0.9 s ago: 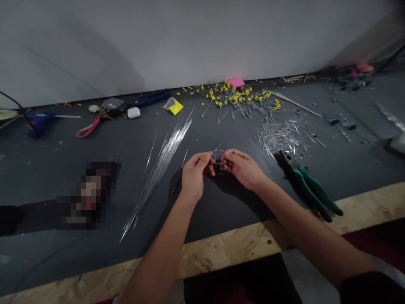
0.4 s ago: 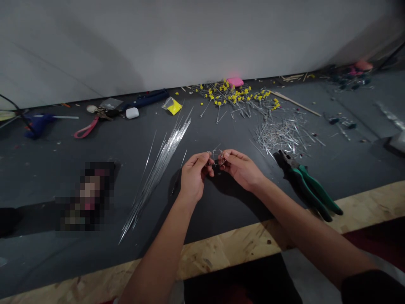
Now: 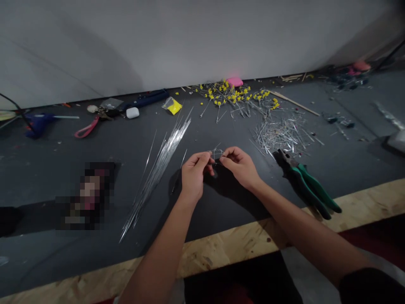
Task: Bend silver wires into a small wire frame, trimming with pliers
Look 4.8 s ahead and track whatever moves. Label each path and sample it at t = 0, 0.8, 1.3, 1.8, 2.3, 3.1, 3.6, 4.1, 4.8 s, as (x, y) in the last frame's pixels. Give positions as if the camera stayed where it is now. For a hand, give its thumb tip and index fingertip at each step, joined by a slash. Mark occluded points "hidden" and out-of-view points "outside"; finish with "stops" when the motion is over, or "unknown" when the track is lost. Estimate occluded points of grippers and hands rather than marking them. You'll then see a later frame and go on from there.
left hand: (209, 154)/(211, 155) (213, 155)/(214, 156) (213, 155)/(214, 155) (214, 155)/(215, 155) (217, 160)/(219, 157) (214, 157)/(217, 155) (213, 155)/(214, 154) stops
right hand: (220, 158)/(223, 157) (221, 156)/(224, 154) (222, 154)/(225, 155) (228, 151)/(227, 156) stops

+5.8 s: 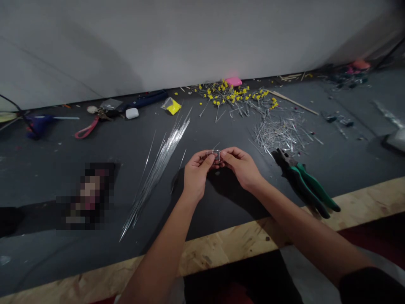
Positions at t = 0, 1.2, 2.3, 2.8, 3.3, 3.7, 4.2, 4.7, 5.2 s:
left hand: (215, 156)/(212, 153) (217, 158)/(212, 152) (211, 154)/(211, 152) (208, 154)/(206, 156) (209, 154)/(207, 154) (217, 159)/(206, 152) (218, 160)/(215, 155) (215, 160)/(215, 153) (211, 168)/(220, 161)
right hand: (221, 154)/(221, 155) (221, 156)/(219, 157) (223, 153)/(223, 155) (225, 151)/(224, 155) (226, 151)/(225, 154) (225, 152)/(223, 155) (221, 156)/(222, 155) (220, 160)/(222, 154) (215, 167)/(208, 160)

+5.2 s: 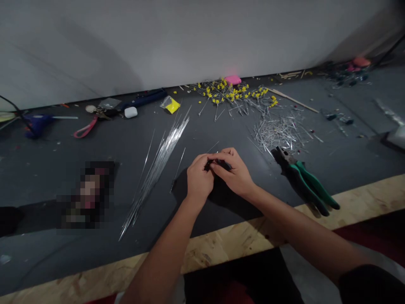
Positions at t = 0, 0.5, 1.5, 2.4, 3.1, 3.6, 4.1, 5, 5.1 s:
small silver wire frame: (213, 160) (213, 161) (214, 160) (217, 159) (211, 152) (210, 151) (212, 149) stops
left hand: (210, 167)/(219, 159) (213, 166)/(220, 161) (217, 163)/(217, 163) (220, 159)/(219, 160) (212, 154)/(210, 155) (212, 154)/(210, 154) (214, 156)/(202, 140) (216, 158)/(206, 142) (216, 158)/(207, 142)
right hand: (213, 165)/(207, 159) (216, 162)/(215, 161) (217, 160)/(215, 150) (224, 151)/(221, 146) (217, 159)/(217, 157) (217, 159)/(215, 156) (217, 157)/(217, 156) (217, 159)/(218, 154) (217, 159)/(217, 151)

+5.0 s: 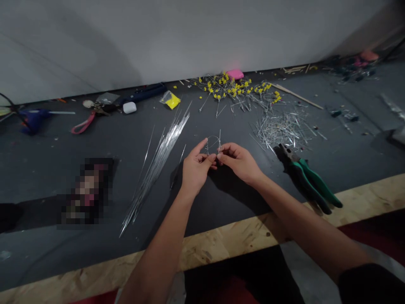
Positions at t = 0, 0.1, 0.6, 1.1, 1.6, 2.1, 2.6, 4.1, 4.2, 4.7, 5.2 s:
left hand: (217, 155)/(207, 139) (217, 155)/(208, 138) (219, 158)/(213, 139) (222, 161)/(213, 140) (224, 162)/(216, 141) (224, 163)/(217, 143) (224, 161)/(215, 140) (225, 162)/(215, 142) (225, 162)/(215, 143) (226, 163)/(214, 144) (219, 165)/(212, 141)
right hand: (218, 156)/(219, 151) (218, 157)/(218, 148) (224, 147)/(222, 147) (228, 145)/(224, 142) (227, 146)/(225, 141) (228, 145)/(226, 141) (227, 146)/(225, 141) (226, 144)/(224, 148) stops

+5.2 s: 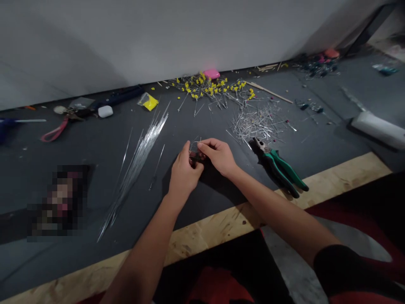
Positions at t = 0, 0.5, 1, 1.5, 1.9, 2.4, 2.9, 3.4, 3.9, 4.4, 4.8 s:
small silver wire frame: (196, 151) (194, 151) (196, 150) (195, 151) (192, 152) (192, 153) (194, 146) (196, 148) (192, 155) (192, 158) (190, 161)
left hand: (197, 164)/(189, 141) (196, 162)/(189, 142) (195, 163)/(187, 140) (194, 163)/(192, 146) (195, 163)/(189, 146) (195, 164)/(195, 149) (194, 157)/(187, 144) (191, 155)/(193, 152) (191, 155)/(192, 152) (190, 161)/(190, 158) (189, 163)/(186, 160)
right hand: (199, 145)/(198, 148) (197, 146)/(195, 148) (199, 145)/(198, 146) (200, 145)/(201, 146) (197, 149)/(197, 148) (197, 149)/(195, 148) (202, 141)/(205, 144) (201, 141)/(205, 146) (193, 155)/(194, 152) (193, 159)/(194, 158) (192, 160)/(192, 162)

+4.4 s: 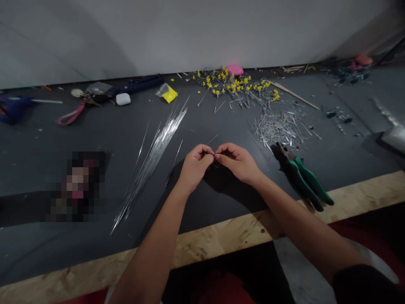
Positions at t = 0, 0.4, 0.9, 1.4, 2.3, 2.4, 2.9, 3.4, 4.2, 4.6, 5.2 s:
small silver wire frame: (215, 156) (212, 159) (212, 159) (214, 152) (218, 151) (217, 148) (218, 149) (217, 149) (216, 148) (212, 143) (215, 147)
left hand: (212, 159)/(212, 156) (210, 160)/(208, 158) (208, 160)/(206, 158) (215, 153)/(211, 147) (217, 151)/(215, 146) (214, 149)/(212, 145) (214, 149)/(211, 144) (214, 149)/(209, 144) (208, 145)/(213, 148) (215, 151)/(205, 141) (210, 147)/(209, 138)
right hand: (216, 157)/(216, 156) (215, 158)/(215, 160) (214, 158)/(215, 159) (219, 151)/(221, 141) (224, 147)/(227, 136) (225, 144)/(225, 138) (228, 140)/(228, 144) (227, 143)/(227, 144) (226, 148)/(225, 143) (225, 146)/(221, 140) (220, 149)/(218, 151)

